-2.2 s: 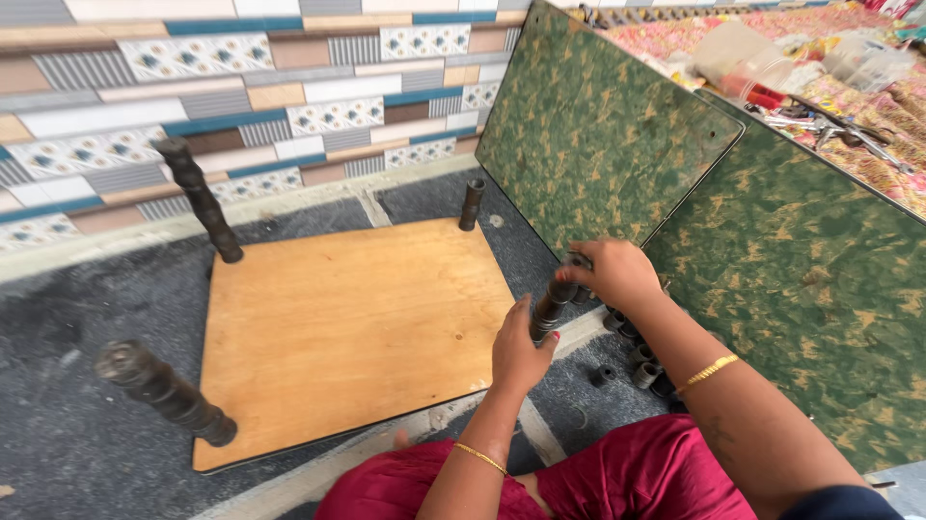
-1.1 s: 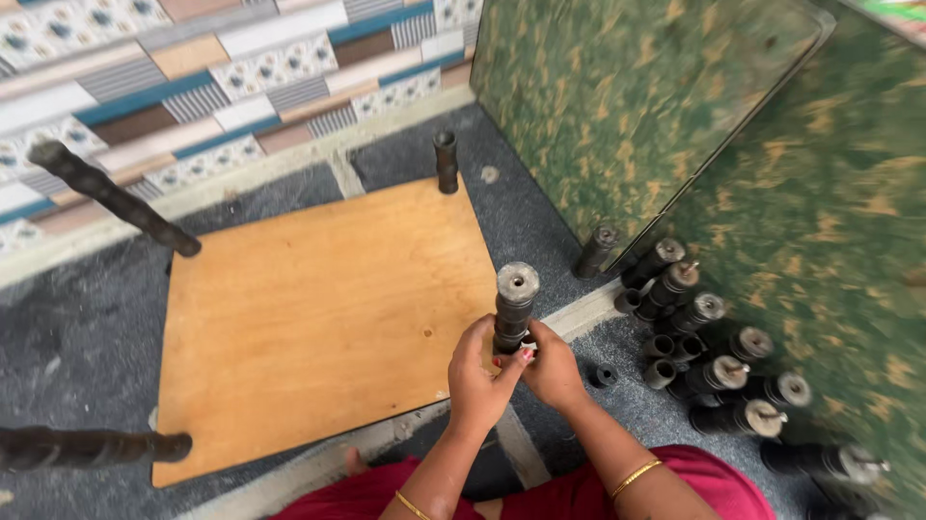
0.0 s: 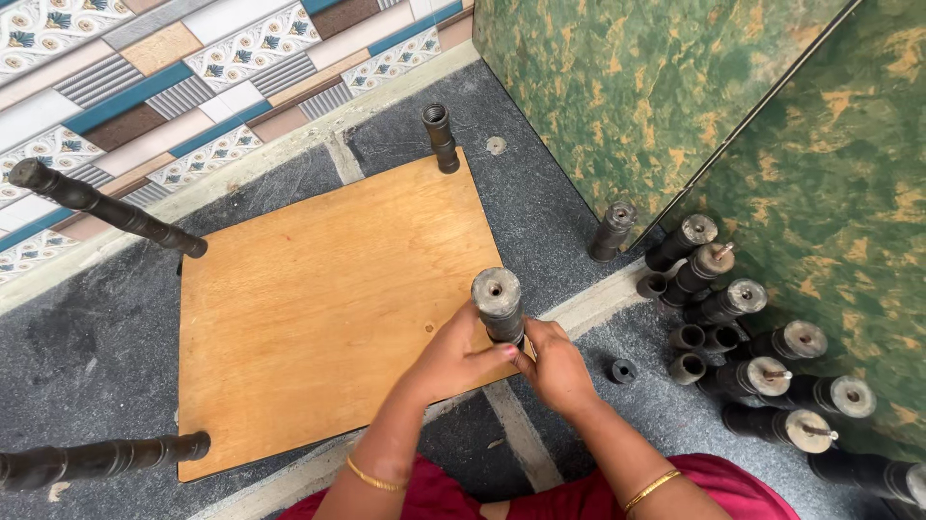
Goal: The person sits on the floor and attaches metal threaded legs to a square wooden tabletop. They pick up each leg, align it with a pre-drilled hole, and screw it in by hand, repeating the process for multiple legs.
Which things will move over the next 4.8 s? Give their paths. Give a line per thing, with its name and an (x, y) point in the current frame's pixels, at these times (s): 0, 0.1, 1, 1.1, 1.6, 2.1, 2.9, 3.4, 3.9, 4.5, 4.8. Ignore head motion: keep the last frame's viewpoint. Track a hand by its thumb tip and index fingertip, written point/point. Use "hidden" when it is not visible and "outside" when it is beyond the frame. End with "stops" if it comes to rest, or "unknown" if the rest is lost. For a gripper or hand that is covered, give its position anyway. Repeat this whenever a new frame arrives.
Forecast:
left hand: (512, 351)/(499, 296) (536, 346)/(504, 290) (447, 263)/(512, 280) (446, 292)/(492, 285) (443, 315)/(499, 300) (449, 263)/(497, 279) (453, 261)/(509, 305) (482, 360)/(472, 306) (452, 300)/(506, 288) (524, 280)/(492, 279) (530, 282)/(511, 288)
right hand: (514, 356)/(516, 320) (521, 352)/(515, 324) (503, 356)/(519, 303) (502, 353)/(519, 320) (523, 348)/(517, 326) (500, 355)/(513, 319) (495, 354)/(516, 333) (507, 351)/(513, 311) (511, 348)/(515, 316) (501, 345)/(509, 325) (491, 339)/(497, 320)

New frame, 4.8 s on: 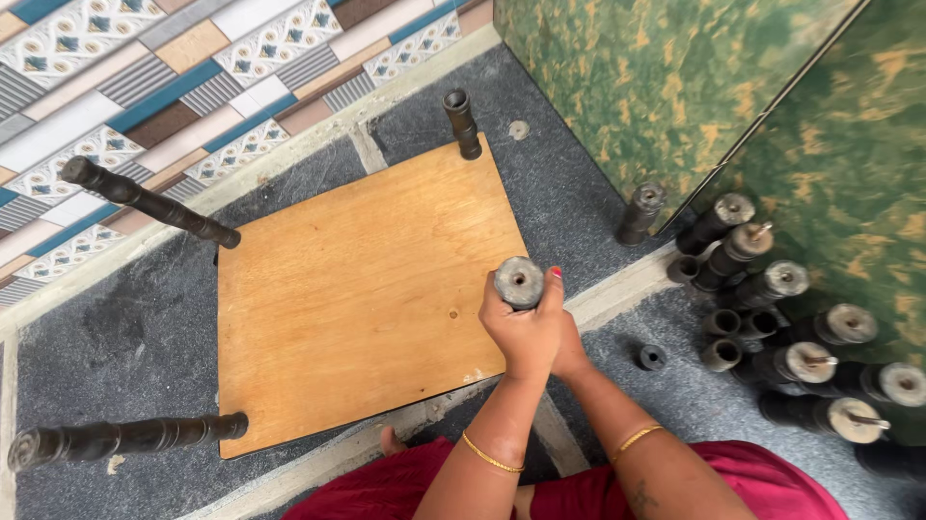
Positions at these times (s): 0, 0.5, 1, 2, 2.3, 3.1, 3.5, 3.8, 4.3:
black turned table leg: (519, 287) (524, 288) (522, 290) (496, 295) (499, 291) (498, 318) (498, 340) (501, 363) (501, 363)
wooden tabletop with legs: (368, 293) (368, 293) (368, 293) (350, 294) (350, 288) (349, 301) (353, 295) (332, 317) (332, 317)
left hand: (553, 268)/(534, 274) (560, 291)/(541, 280) (568, 294)/(547, 277) (536, 345)/(542, 350) (536, 344)/(540, 350) (483, 364)/(496, 382) (488, 373)/(495, 383) (470, 373)/(475, 383) (361, 339)/(362, 330)
right hand: (514, 327)/(520, 308) (519, 341)/(518, 317) (525, 337)/(523, 311) (545, 326)/(536, 286) (541, 325)/(540, 289) (530, 323)/(537, 298) (535, 335)/(547, 308) (561, 350)/(563, 287) (783, 53)/outside

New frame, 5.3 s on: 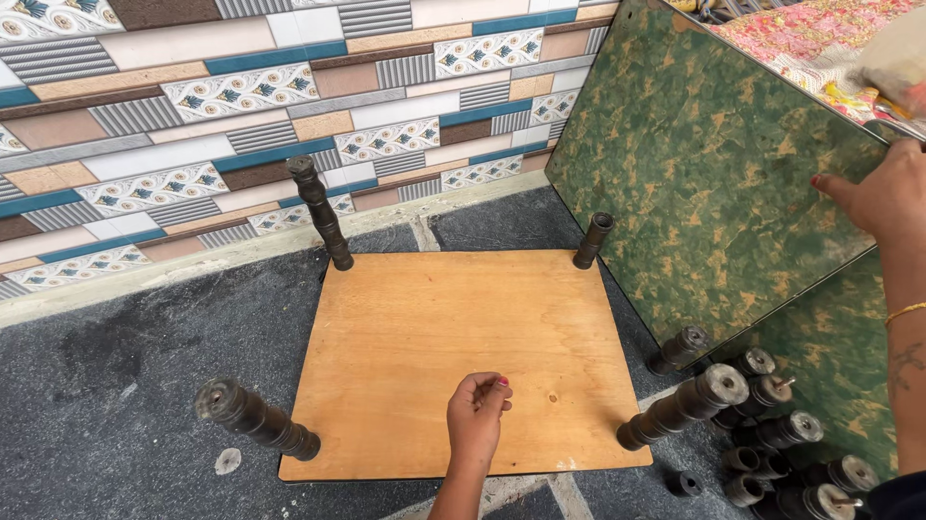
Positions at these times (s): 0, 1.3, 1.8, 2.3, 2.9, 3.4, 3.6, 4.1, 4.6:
green laminated wooden panel: (709, 173) hidden (710, 167) (671, 181) (683, 164) (591, 103) (515, 103) (405, 234) (444, 254)
left hand: (502, 379)/(502, 379) (509, 401)/(507, 396) (513, 391)/(512, 390) (522, 389)/(520, 385) (501, 346)/(499, 340) (482, 336)/(478, 316) (474, 340)/(465, 308) (446, 370)/(432, 304) (421, 377)/(423, 323)

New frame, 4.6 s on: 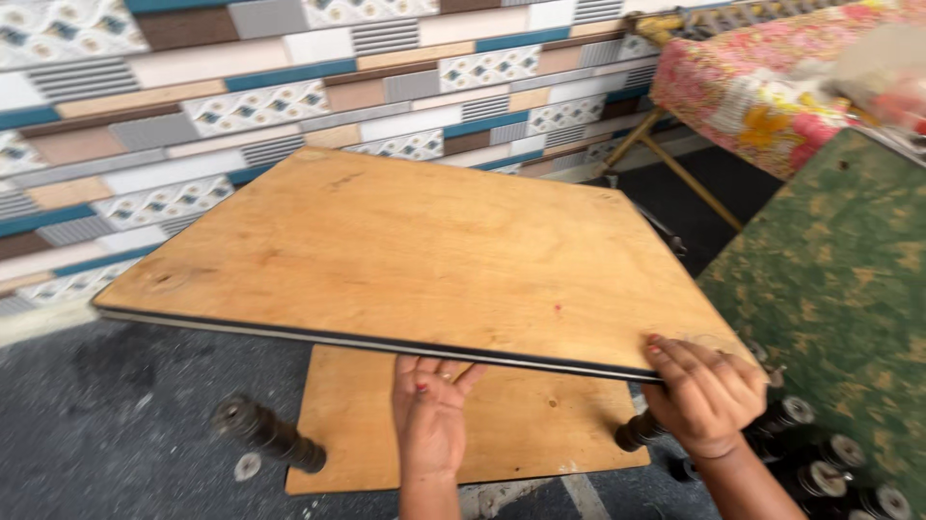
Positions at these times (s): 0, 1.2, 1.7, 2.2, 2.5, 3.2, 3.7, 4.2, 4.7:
green laminated wooden panel: (441, 257) (428, 250) (435, 254) (462, 268) (478, 271) (472, 274) (470, 276) (500, 279) (480, 263)
left hand: (420, 378)/(422, 326) (455, 353)/(456, 328) (432, 336)/(433, 321) (419, 308)/(412, 297) (442, 346)/(427, 331) (461, 392)/(446, 369) (451, 385)/(451, 375) (463, 381)/(449, 367) (474, 388)/(446, 366)
right hand: (662, 355)/(653, 349) (623, 363)/(635, 348) (616, 371)/(623, 347) (616, 370)/(618, 354) (643, 384)/(641, 359) (688, 412)/(746, 363) (680, 390)/(749, 354) (686, 380)/(745, 368) (688, 363)/(737, 337)

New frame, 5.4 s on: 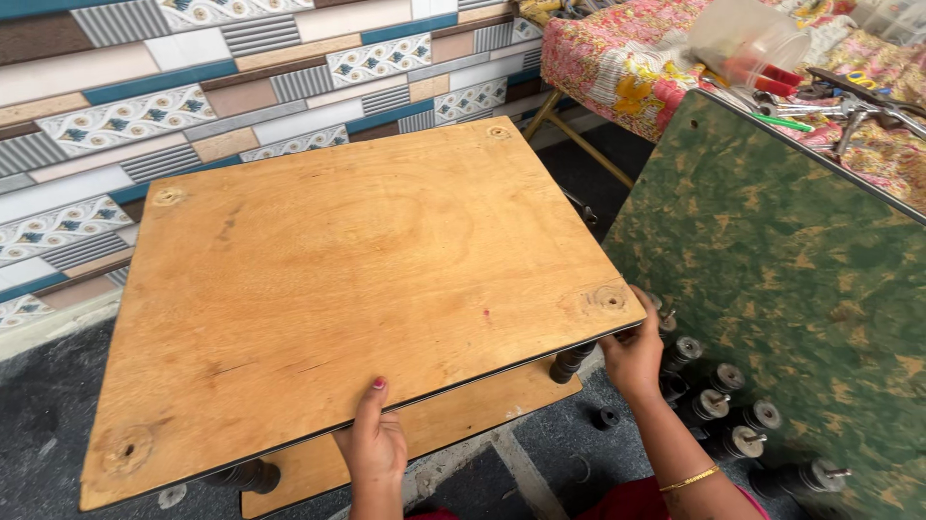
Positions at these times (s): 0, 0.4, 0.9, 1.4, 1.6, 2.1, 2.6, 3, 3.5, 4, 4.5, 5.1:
green laminated wooden panel: (369, 282) (371, 272) (416, 278) (376, 268) (366, 267) (373, 272) (368, 286) (363, 290) (372, 276) (364, 277) (381, 274) (381, 274)
left hand: (379, 384)/(352, 365) (377, 386)/(356, 365) outside (84, 504)/(75, 497) (85, 495)/(78, 486) (115, 506)/(108, 491) (155, 498)/(137, 502) (150, 472)/(116, 496) (116, 508)/(106, 498) (101, 508)/outside (308, 396)/(292, 402) (310, 384)/(291, 387)
right hand: (597, 329)/(629, 294) (589, 342)/(616, 309) (562, 334)/(576, 300) (619, 289)/(609, 274) (625, 283)/(614, 272) (629, 265)/(621, 265) (634, 265)/(623, 263) (635, 269)/(625, 269) (632, 267)/(624, 266) (620, 269)/(628, 254) (515, 288)/(520, 276) (524, 291)/(525, 281)

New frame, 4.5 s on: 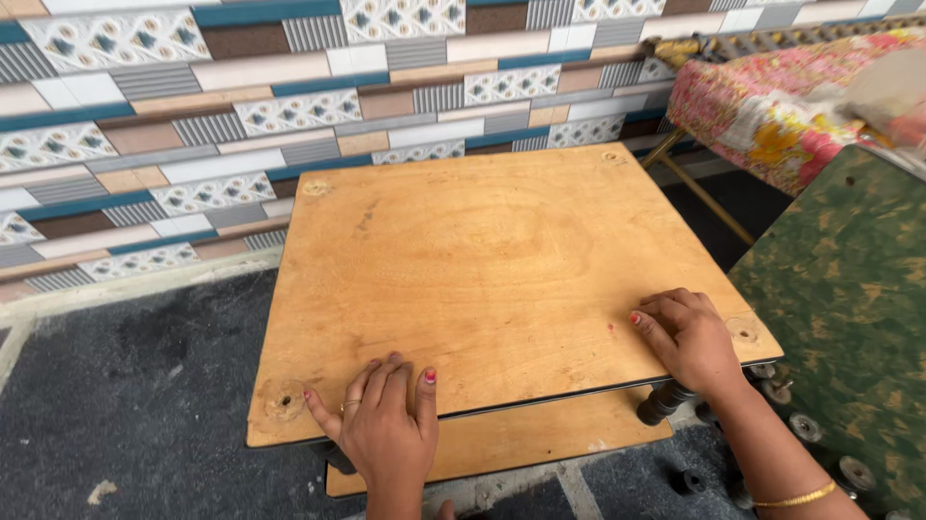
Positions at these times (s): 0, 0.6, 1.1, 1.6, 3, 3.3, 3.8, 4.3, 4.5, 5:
black turned table leg: (663, 402) (663, 402) (663, 402) (699, 396) (702, 412) stops
black leg with threaded bolt: (771, 390) (771, 390) (771, 390) (771, 390) (771, 390) (771, 390) (771, 390) (789, 405) (894, 376) (744, 436)
left hand: (426, 372)/(407, 374) (427, 362)/(408, 361) (589, 358)/(566, 341) (753, 365)/(762, 326) (750, 363)/(768, 331) (747, 364)/(766, 333) (742, 362)/(760, 330) (745, 365)/(762, 332) stops
right hand: (635, 319)/(641, 309) (645, 325)/(647, 315) (723, 424)/(755, 386) (682, 415)/(718, 380) (712, 432)/(719, 411) (685, 477)/(703, 454) (782, 395)/(806, 379) (818, 385)/(827, 385) outside (691, 435)/(705, 410)

